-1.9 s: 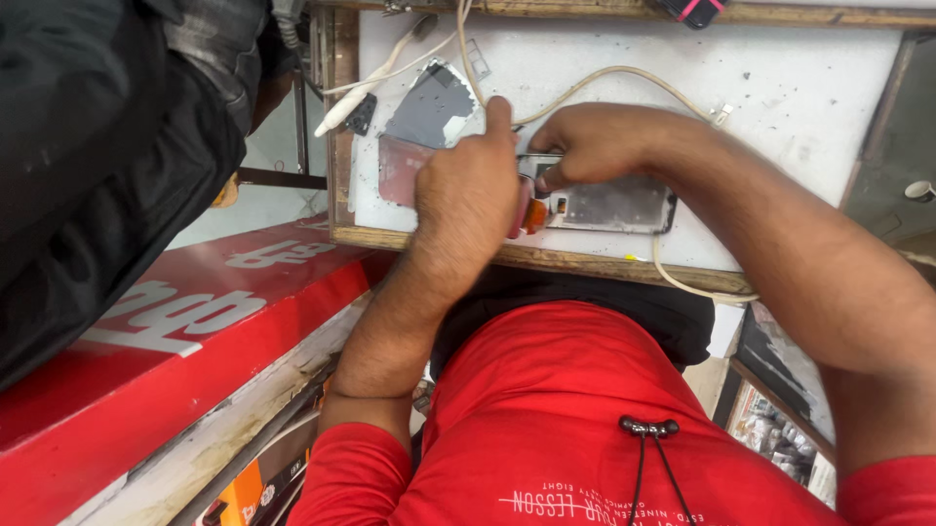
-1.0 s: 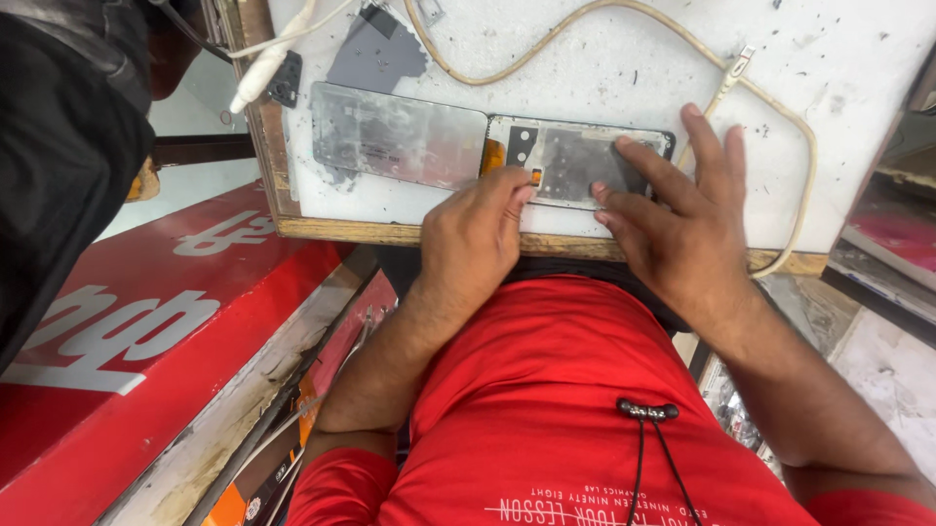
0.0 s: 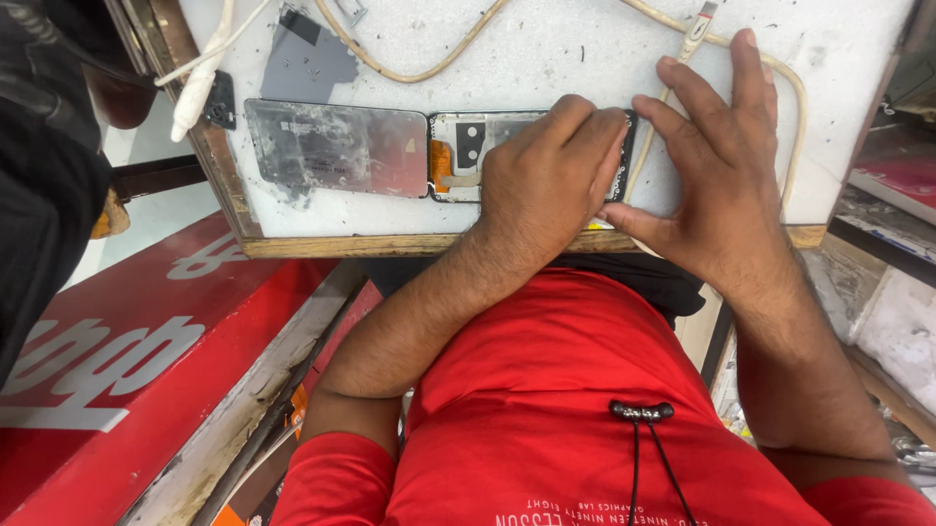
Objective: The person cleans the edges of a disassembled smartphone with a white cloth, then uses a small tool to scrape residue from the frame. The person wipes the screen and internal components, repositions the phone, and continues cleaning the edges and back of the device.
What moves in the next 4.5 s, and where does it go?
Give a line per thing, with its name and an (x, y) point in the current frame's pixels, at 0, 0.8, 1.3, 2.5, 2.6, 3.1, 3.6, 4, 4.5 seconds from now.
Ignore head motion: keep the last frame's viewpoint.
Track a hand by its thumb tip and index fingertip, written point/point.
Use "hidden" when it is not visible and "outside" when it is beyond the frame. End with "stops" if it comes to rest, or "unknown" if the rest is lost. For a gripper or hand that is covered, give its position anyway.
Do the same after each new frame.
smartphone frame: (532, 155) (534, 151) (530, 150) (542, 152) (534, 147) (534, 147) (534, 147) (534, 132) (534, 130)
left hand: (621, 136)/(613, 117) (616, 131)/(610, 113) (621, 133)/(624, 115) (530, 153)/(529, 144) (476, 183)/(481, 164) (564, 303)/(577, 281) (600, 187)/(612, 160) (610, 188)/(617, 158) (619, 191)/(620, 165)
right hand: (601, 219)/(634, 111) (603, 215)/(643, 107) (603, 217)/(635, 117) (597, 210)/(631, 110) (607, 229)/(639, 118) (584, 301)/(587, 289) (658, 202)/(673, 143) (615, 206)/(644, 138) (615, 203)/(641, 139)

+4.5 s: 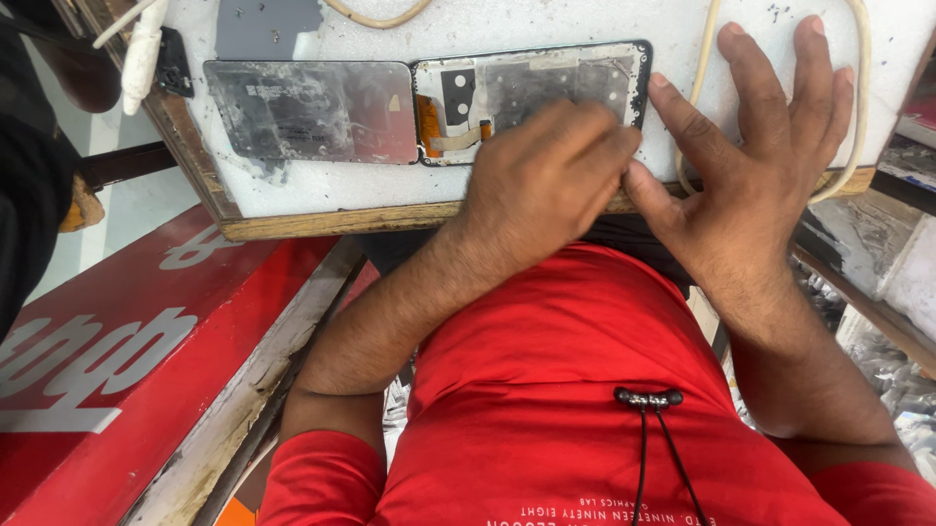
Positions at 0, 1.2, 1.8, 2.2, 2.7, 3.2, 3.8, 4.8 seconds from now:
left hand: (630, 162)/(630, 133) (642, 101)/(640, 85) (627, 109)/(634, 115) (628, 115)/(633, 118) (632, 121)/(634, 120) (627, 117)/(629, 121) (631, 120)/(633, 127) (642, 103)/(641, 87)

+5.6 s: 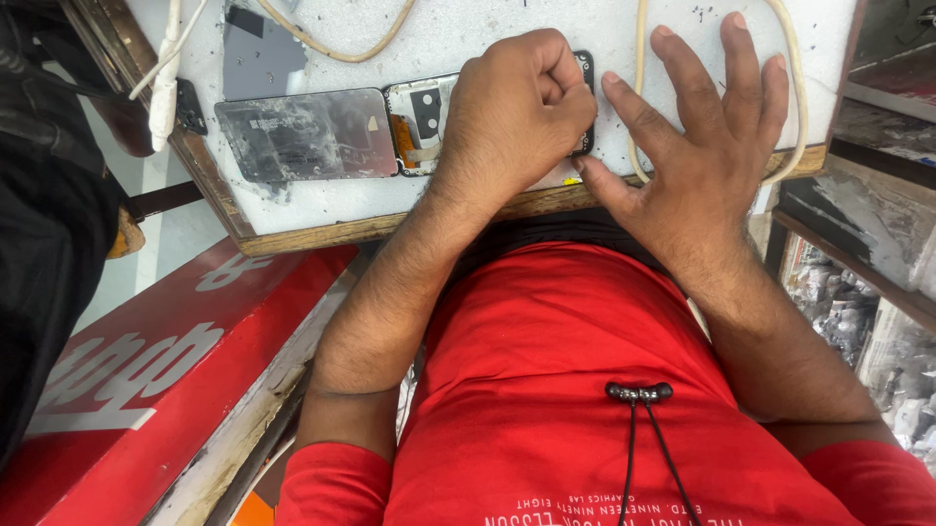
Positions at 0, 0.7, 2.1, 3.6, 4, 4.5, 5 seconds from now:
phone screen panel with orange ribbon: (307, 134) (307, 134) (307, 134) (307, 134) (307, 134) (307, 134) (301, 160)
left hand: (579, 91)/(569, 98) (584, 109)/(571, 117) (600, 106)/(598, 90) (591, 115)/(609, 91) (593, 123)/(617, 93) (327, 183)/(302, 161) (246, 267)/(261, 247)
right hand: (585, 167)/(608, 92) (594, 165)/(607, 92) (588, 171)/(613, 97) (601, 167)/(627, 110) (598, 160)/(631, 105) (575, 168)/(567, 136) (357, 195)/(262, 145)

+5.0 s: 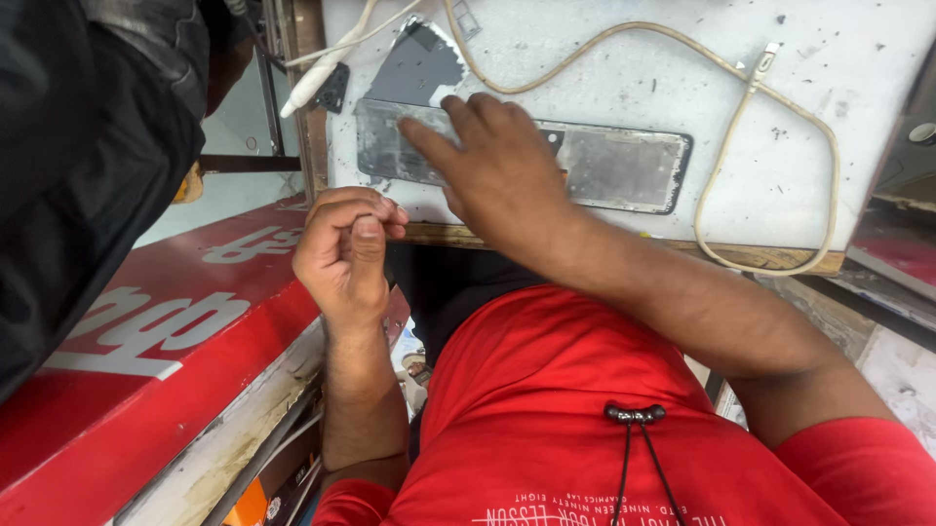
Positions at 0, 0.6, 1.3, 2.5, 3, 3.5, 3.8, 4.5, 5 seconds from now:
smartphone frame: (603, 168) (585, 176) (564, 164) (557, 159) stops
phone screen panel with orange ribbon: (431, 146) (728, 179) (707, 163) stops
small metal scraper blade: (446, 170) (423, 172) (551, 223) (511, 130) (512, 129) (512, 127) (512, 127) hidden hidden
left hand: (369, 222)/(377, 210) (427, 180)/(433, 161) (551, 258)/(573, 261) (538, 211)/(497, 159) stops
right hand: (455, 192)/(409, 121) (802, 212)/(838, 113) (568, 249)/(573, 242) (523, 130)/(522, 125) (517, 143)/(514, 135) (519, 182)/(514, 175) (529, 129)/(526, 129) (522, 142)/(510, 133) (520, 204)/(512, 190)

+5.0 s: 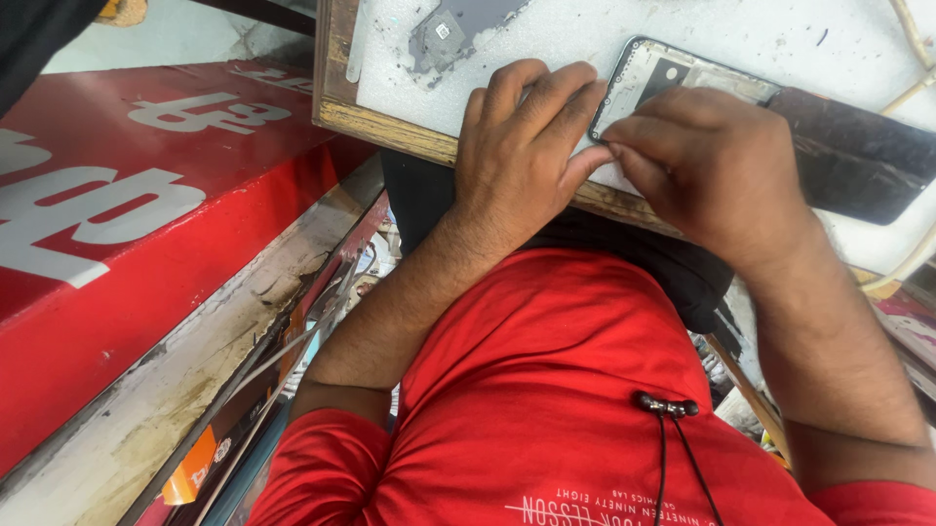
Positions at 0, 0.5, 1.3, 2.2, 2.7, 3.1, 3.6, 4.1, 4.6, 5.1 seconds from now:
smartphone frame: (684, 102) (681, 109) (673, 105) (698, 118) (698, 118) (698, 118) (698, 118) (704, 115) (702, 116) (682, 117)
phone screen panel with orange ribbon: (834, 155) (834, 155) (834, 155) (834, 155) (834, 155) (834, 155) (834, 155) (839, 142) (833, 86) (811, 107)
small metal scraper blade: hidden (639, 55) hidden (683, 177) (604, 172) (523, 167) (555, 143) (577, 126) hidden hidden
left hand: (608, 161)/(597, 88) (608, 159)/(595, 88) (609, 155)/(592, 89) (582, 157)/(578, 135) (669, 275)/(665, 240) (536, 171)/(513, 159) (541, 131)/(548, 95) (575, 138)/(577, 107) (584, 144)/(599, 124) (586, 149)/(600, 130)
right hand: (621, 151)/(622, 131) (661, 66)/(660, 60) (654, 78)/(647, 62) (699, 181)/(704, 172) (661, 264)/(684, 209) (649, 249)/(645, 233) (597, 226)/(588, 199) (739, 199)/(777, 107) (750, 159)/(750, 68) (745, 192)/(792, 63)

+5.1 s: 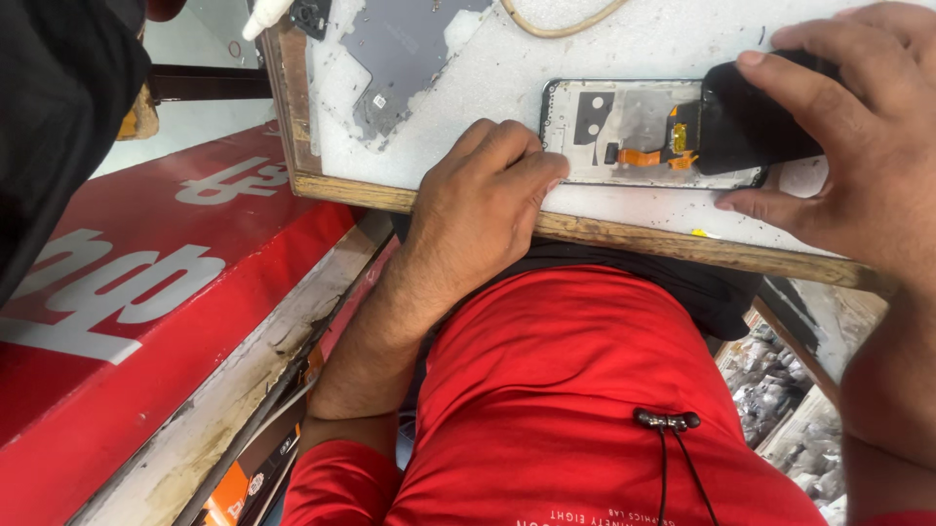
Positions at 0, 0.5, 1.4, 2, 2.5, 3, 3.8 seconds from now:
smartphone frame: (652, 134) (678, 133) (667, 134) (659, 141) (650, 139) stops
phone screen panel with orange ribbon: (790, 107) (822, 114) (808, 122) (803, 124) (816, 70) (818, 31) (818, 31)
left hand: (550, 185)/(560, 166) (670, 183)/(676, 169) (654, 188)/(658, 180) (578, 197)/(589, 188) (365, 35)/(360, 30) outside (721, 168)/(764, 53)
right hand: (737, 200)/(752, 70) (747, 204)/(776, 51) (744, 200)/(774, 52) (745, 204)/(782, 56) (795, 144)/(800, 60) (684, 228)/(723, 171) (772, 211)/(784, 222)

